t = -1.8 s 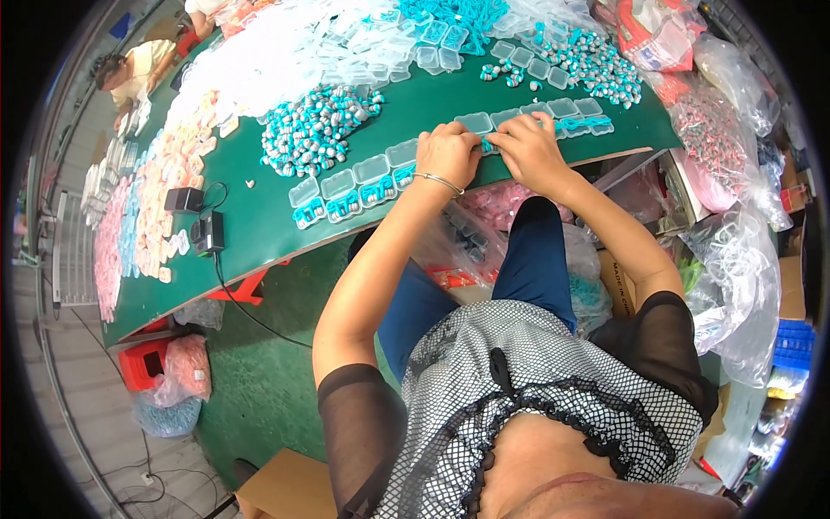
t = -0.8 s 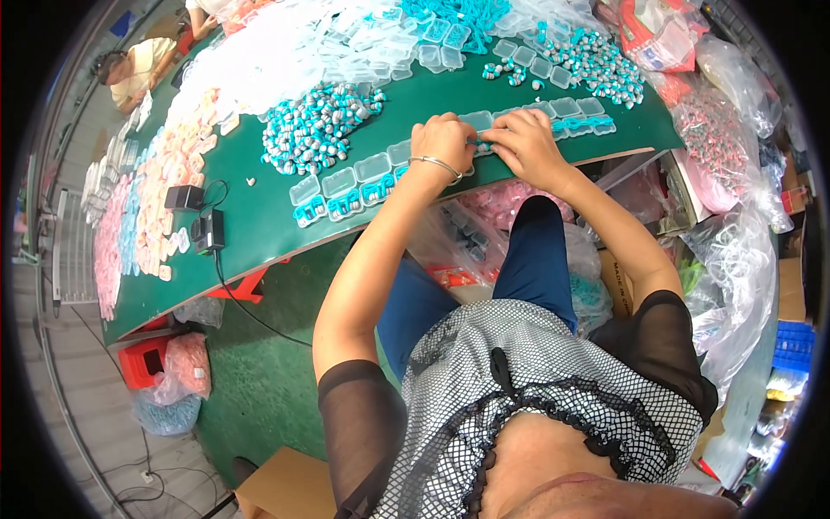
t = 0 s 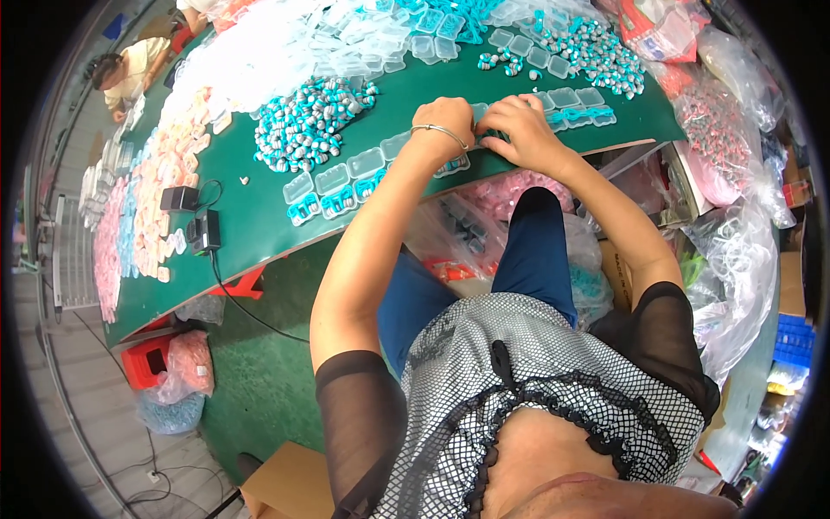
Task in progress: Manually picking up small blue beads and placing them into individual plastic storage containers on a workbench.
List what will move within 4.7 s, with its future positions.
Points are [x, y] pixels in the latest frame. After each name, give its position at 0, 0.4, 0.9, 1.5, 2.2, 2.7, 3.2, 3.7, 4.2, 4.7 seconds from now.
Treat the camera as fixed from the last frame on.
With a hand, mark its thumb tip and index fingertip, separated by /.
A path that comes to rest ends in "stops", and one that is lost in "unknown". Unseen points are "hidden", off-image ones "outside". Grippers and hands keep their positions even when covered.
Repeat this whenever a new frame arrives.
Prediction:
left hand: [460, 134]/[465, 131] [460, 129]/[463, 129] [461, 130]/[464, 130] [466, 142]/[471, 131] [464, 145]/[472, 133] [472, 148]/[478, 139] [474, 146]/[476, 137] [475, 147]/[477, 136] [415, 135]/[414, 123] [362, 112]/[368, 106]
right hand: [490, 140]/[485, 129] [490, 138]/[483, 128] [491, 139]/[484, 136] [501, 138]/[491, 129] [495, 141]/[482, 131] [511, 137]/[500, 130] [500, 137]/[495, 132] [500, 133]/[498, 127] [536, 76]/[541, 71] [524, 80]/[523, 71]

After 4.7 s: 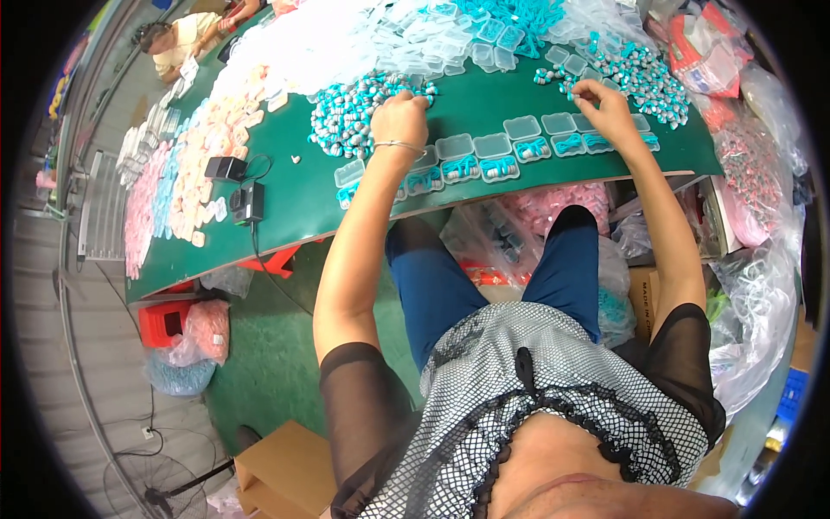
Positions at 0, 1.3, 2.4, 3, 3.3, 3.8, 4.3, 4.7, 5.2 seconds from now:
left hand: [419, 110]/[425, 105] [566, 152]/[563, 141] [558, 157]/[561, 136] [560, 156]/[561, 137] [560, 157]/[563, 144] [557, 157]/[558, 148] [554, 157]/[555, 147] [459, 137]/[459, 126] [386, 143]/[383, 140]
right hand: [576, 99]/[575, 90] [585, 149]/[584, 144] [575, 145]/[575, 142] [579, 146]/[577, 141] [582, 151]/[578, 144] [590, 137]/[586, 130] [572, 99]/[568, 92] [570, 91]/[568, 87] [572, 98]/[572, 92]

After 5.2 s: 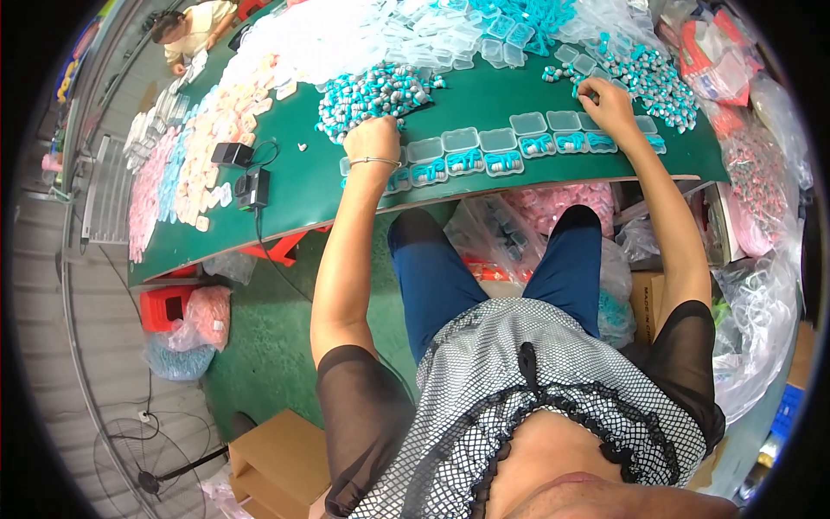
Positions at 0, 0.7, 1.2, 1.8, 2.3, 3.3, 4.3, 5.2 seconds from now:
small blue and silver bead: hidden [470, 117] [470, 117] [470, 117] [470, 117] [461, 119] [624, 131] hidden
small blue and silver bead: [399, 125] [463, 101] [577, 131] hidden hidden hidden hidden hidden
small blue and silver bead: [576, 92] [600, 109] [609, 140] hidden hidden hidden hidden hidden
left hand: [394, 133]/[391, 130] [463, 103]/[461, 99] [577, 131]/[574, 124] [586, 145]/[587, 140] [588, 141]/[592, 143] [456, 122]/[448, 113] [601, 132]/[604, 120] [616, 150]/[614, 134]
right hand: [582, 96]/[582, 91] [607, 114]/[605, 105] [618, 146]/[619, 141] [612, 149]/[612, 144] [612, 149]/[613, 143] [557, 77]/[553, 69] [637, 146]/[638, 138] [635, 146]/[634, 135]

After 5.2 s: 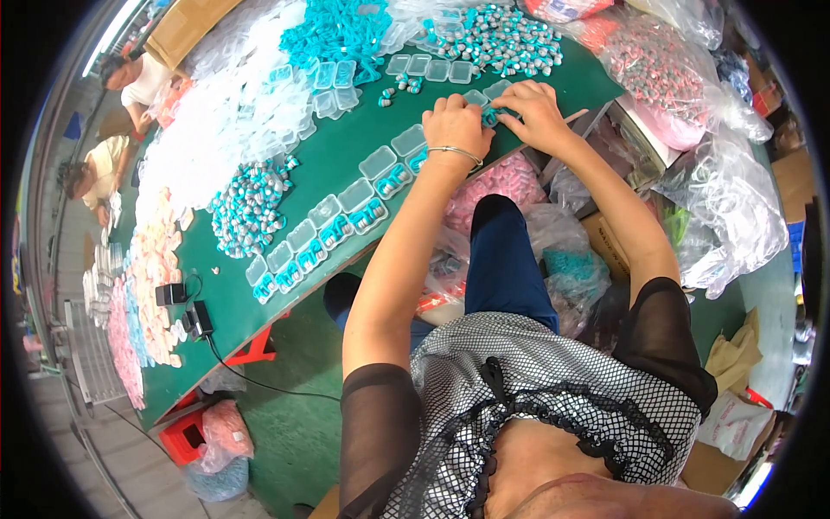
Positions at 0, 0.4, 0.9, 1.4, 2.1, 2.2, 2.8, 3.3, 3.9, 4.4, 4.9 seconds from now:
clear hinged plastic container with blue parts: [514, 100] [514, 100] [514, 100] [514, 100] [514, 100] [514, 100] [514, 100] [520, 100] [530, 114] [531, 115] [530, 122]
small blue and silver bead: hidden hidden hidden hidden [447, 102] [484, 95] hidden hidden hidden hidden hidden
small blue and silver bead: hidden hidden [389, 96] [388, 100] [505, 83] [524, 95] [519, 100] hidden hidden hidden hidden
left hand: [485, 132]/[476, 118] [472, 139]/[464, 120] [317, 178]/[314, 171] [295, 161]/[295, 159] [440, 96]/[437, 93] [485, 95]/[479, 90] [507, 111]/[507, 108] [521, 123]/[506, 104] [520, 137]/[515, 115] [521, 137]/[524, 121] [521, 133]/[521, 110]
right hand: [503, 118]/[497, 107] [479, 93]/[472, 86] [395, 97]/[392, 92] [395, 99]/[392, 96] [514, 88]/[508, 80] [535, 99]/[531, 91] [528, 109]/[527, 105] [538, 103]/[530, 93] [531, 96]/[524, 87] [532, 104]/[535, 91] [541, 129]/[541, 114]

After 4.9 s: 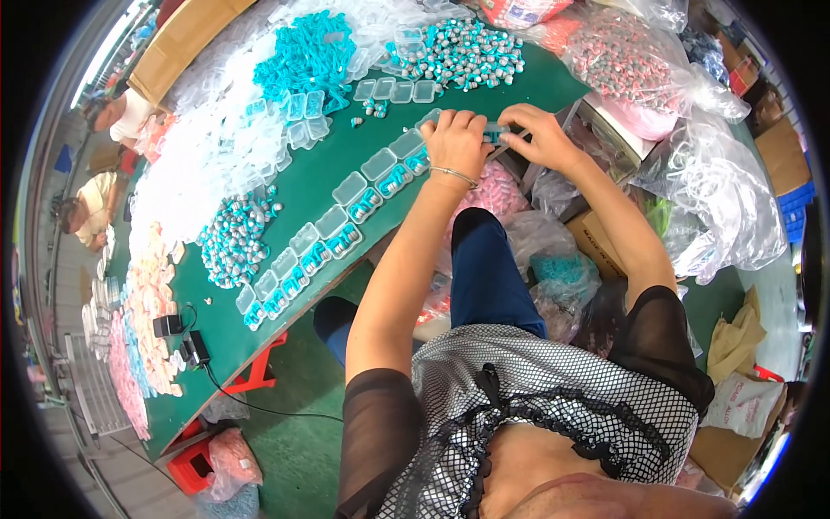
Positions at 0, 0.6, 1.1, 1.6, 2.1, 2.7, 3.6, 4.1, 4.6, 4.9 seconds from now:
clear hinged plastic container with blue parts: hidden hidden [452, 129] [494, 115] [498, 121] stops
left hand: [488, 144]/[485, 122] [492, 140]/[481, 115] [454, 155]/[443, 131] [490, 138]/[484, 103] [490, 140]/[487, 113] stops
right hand: [507, 138]/[505, 123] [505, 131]/[503, 115] [488, 105]/[482, 98] [511, 117]/[503, 102] [514, 127]/[504, 110] [503, 136]/[497, 121] [516, 136]/[509, 111] stops

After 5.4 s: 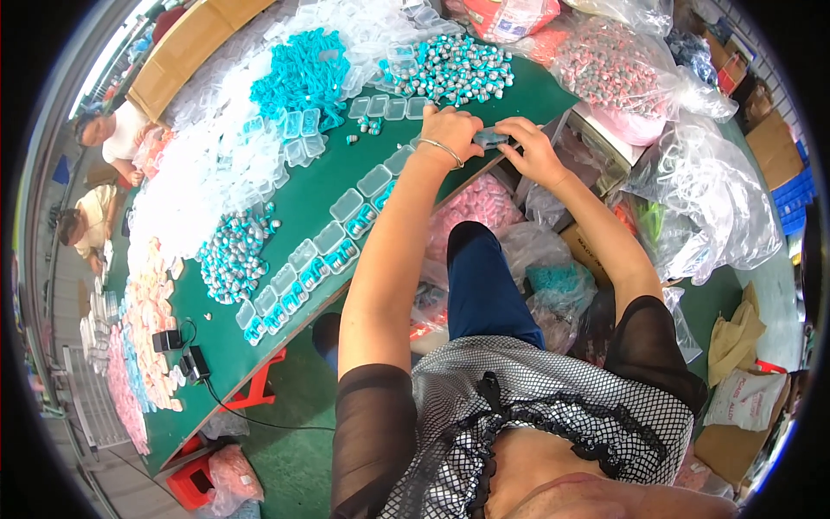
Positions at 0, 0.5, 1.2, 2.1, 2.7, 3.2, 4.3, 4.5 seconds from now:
left hand: [477, 151]/[477, 134] [482, 147]/[473, 133] [469, 150]/[460, 124] [477, 132]/[477, 132] [467, 129]/[468, 127] [461, 127]/[459, 128] stops
right hand: [502, 147]/[499, 129] [501, 140]/[496, 123] [497, 137]/[493, 118] [499, 131]/[493, 113] [498, 123]/[490, 114] [498, 125]/[490, 115] stops

